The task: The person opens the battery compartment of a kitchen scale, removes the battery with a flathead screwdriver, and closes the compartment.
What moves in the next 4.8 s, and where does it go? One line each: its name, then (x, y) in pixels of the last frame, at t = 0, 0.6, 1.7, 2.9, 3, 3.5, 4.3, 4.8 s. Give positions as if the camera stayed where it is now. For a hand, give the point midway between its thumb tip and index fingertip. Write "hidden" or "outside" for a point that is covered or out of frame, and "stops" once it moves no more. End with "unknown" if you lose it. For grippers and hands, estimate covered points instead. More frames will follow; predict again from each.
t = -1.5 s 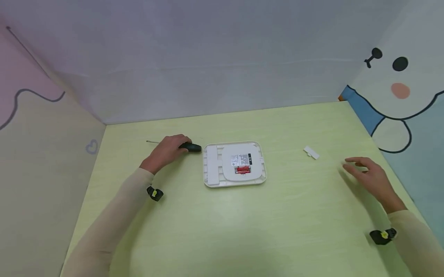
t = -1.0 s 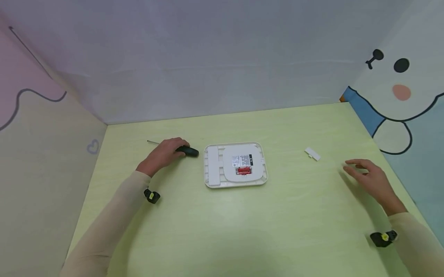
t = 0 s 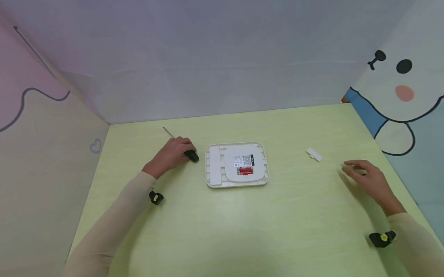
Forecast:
green-handled flathead screwdriver: (185, 151) (184, 148) (183, 145) (189, 147) (189, 147) (188, 147) (198, 159) (200, 166)
left hand: (191, 156) (186, 150) (185, 155) (182, 152) (182, 152) (179, 152) (187, 162) (189, 168)
right hand: (343, 165) (342, 165) (339, 163) (338, 163) (337, 163) (327, 157) (267, 158) (256, 164)

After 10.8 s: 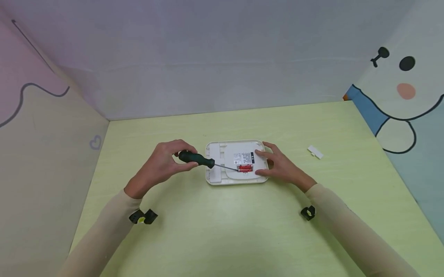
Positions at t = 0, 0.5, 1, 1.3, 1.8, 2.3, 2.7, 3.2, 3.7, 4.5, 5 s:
green-handled flathead screwdriver: (206, 162) (210, 160) (206, 162) (198, 168) (196, 169) (189, 154) (179, 142) stops
left hand: (195, 161) (203, 160) (195, 162) (186, 169) (185, 170) (177, 157) (169, 146) (169, 147) (171, 149) (166, 142) (198, 152)

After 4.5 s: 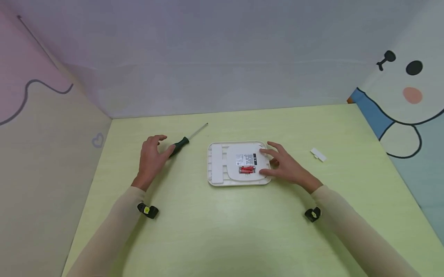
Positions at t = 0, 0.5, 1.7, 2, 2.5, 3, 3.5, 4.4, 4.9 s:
small red battery: (248, 168) (248, 168) (248, 168) (248, 169) (250, 168) (275, 160) (303, 164) (305, 169) hidden
left hand: (169, 142) (200, 152) (221, 173) stops
right hand: (259, 162) (256, 161) (253, 170) (254, 170) (256, 170) (281, 163) (308, 169) (310, 175) (299, 162)

